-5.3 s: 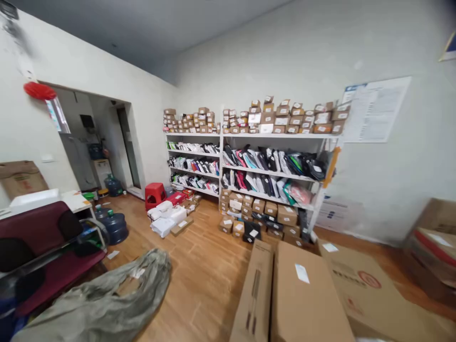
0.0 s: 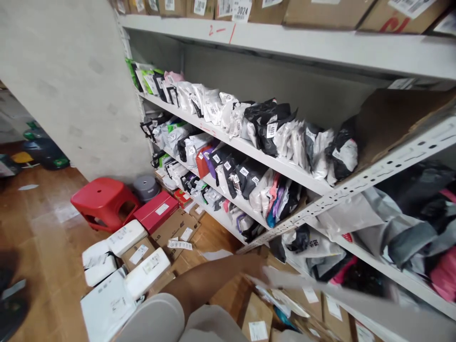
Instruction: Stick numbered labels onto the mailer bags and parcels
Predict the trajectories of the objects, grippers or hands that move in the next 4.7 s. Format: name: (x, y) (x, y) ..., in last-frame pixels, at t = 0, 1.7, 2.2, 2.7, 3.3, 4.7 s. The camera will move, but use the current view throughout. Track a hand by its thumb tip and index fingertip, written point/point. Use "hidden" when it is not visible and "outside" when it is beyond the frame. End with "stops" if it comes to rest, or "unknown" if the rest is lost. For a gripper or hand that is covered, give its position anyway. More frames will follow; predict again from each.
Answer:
strip of numbered labels: hidden outside outside (272, 211) (265, 197) (256, 256)

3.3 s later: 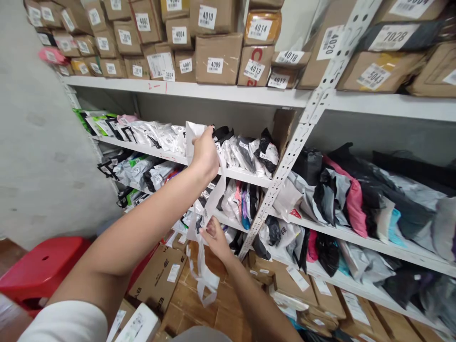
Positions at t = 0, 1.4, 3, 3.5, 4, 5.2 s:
strip of numbered labels: (212, 201) (226, 258) (205, 262) (197, 262) (189, 263) (228, 249)
left hand: (209, 126)/(209, 128) (217, 279)/(207, 291) (198, 258)/(198, 257) unknown
right hand: (197, 230)/(204, 214) (245, 228)/(244, 226) (233, 226)/(237, 219) (228, 201)/(239, 195) (188, 253)/(185, 252) (231, 244)/(226, 250)

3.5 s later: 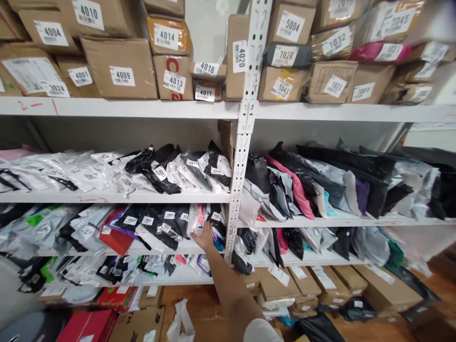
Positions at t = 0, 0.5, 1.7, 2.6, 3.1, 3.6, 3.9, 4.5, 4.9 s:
strip of numbered labels: outside outside (198, 317) (191, 292) (190, 286) (211, 271) (215, 270) (215, 271) (199, 284)
right hand: (192, 233)/(203, 220) outside (200, 305)/(197, 315) unknown

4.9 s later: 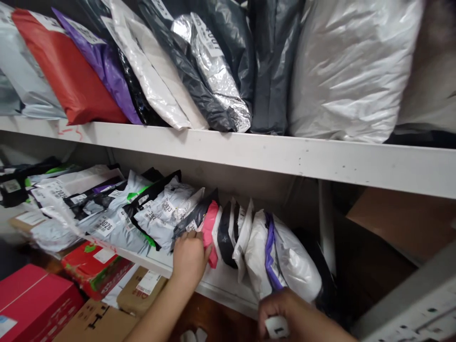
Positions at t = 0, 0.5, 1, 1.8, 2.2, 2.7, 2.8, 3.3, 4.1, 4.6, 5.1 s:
strip of numbered labels: (276, 328) outside (219, 310) (194, 288) (195, 289) (193, 293) (193, 293) (192, 286) (185, 271) (192, 310) (203, 291)
small pale pink packet: hidden (196, 243) (203, 230) (199, 235) (196, 236) (200, 229) (201, 229) (199, 227) (199, 227) (202, 221) (206, 215)
left hand: (208, 244)/(203, 239) (186, 251)/(196, 226) (196, 254)/(204, 245) (188, 239)/(187, 245) (183, 241)/(181, 247) (194, 237)/(190, 235) (195, 240)/(190, 239) (198, 255)/(199, 257) (191, 242)/(195, 237) (199, 236)/(200, 231) (207, 232)/(204, 238)
right hand: (262, 338)/(260, 334) (223, 316)/(220, 308) (212, 287)/(204, 263) (215, 240)/(212, 250) (215, 240)/(215, 252) (210, 257)/(213, 260) (211, 255)/(213, 259) (204, 260)/(202, 263) (195, 247)/(190, 253) (203, 277)/(199, 294) (216, 262)/(213, 256)

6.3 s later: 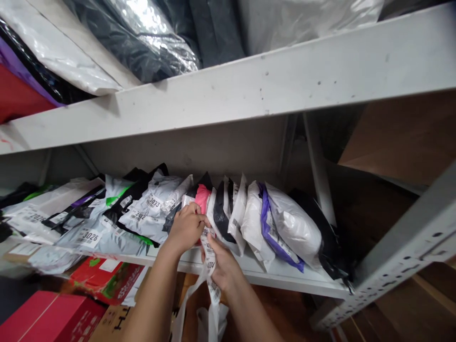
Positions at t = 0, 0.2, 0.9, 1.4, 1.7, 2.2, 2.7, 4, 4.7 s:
strip of numbered labels: (209, 264) (211, 267) (218, 284) (213, 271) (214, 276) (215, 283) (215, 277) (206, 266) (222, 270)
bright pink mailer bag: (202, 200) (202, 200) (202, 201) (204, 202) (203, 202) (207, 216) (206, 215) (207, 208) (201, 205)
left hand: (201, 220)/(210, 227) (201, 221)/(210, 227) (208, 232)/(207, 225) (211, 210)/(204, 214) (205, 215)/(204, 221) (196, 231)/(183, 240) (194, 233)/(179, 242) (206, 228)/(207, 231) (205, 220)/(213, 215)

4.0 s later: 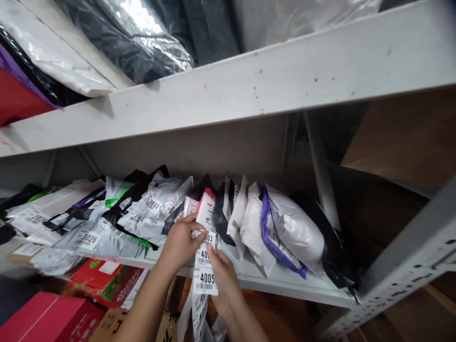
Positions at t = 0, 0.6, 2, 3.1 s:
strip of numbered labels: (204, 271) (221, 276) (214, 276) (207, 304)
black mailer bag: (221, 215) (221, 215) (221, 215) (220, 228)
left hand: (205, 231)/(206, 234) (204, 223)/(213, 218) (217, 258)/(217, 248) (219, 227)/(223, 215)
right hand: (207, 242)/(202, 249) (211, 254)/(210, 257) (222, 253)/(218, 250) (211, 272)/(218, 267)

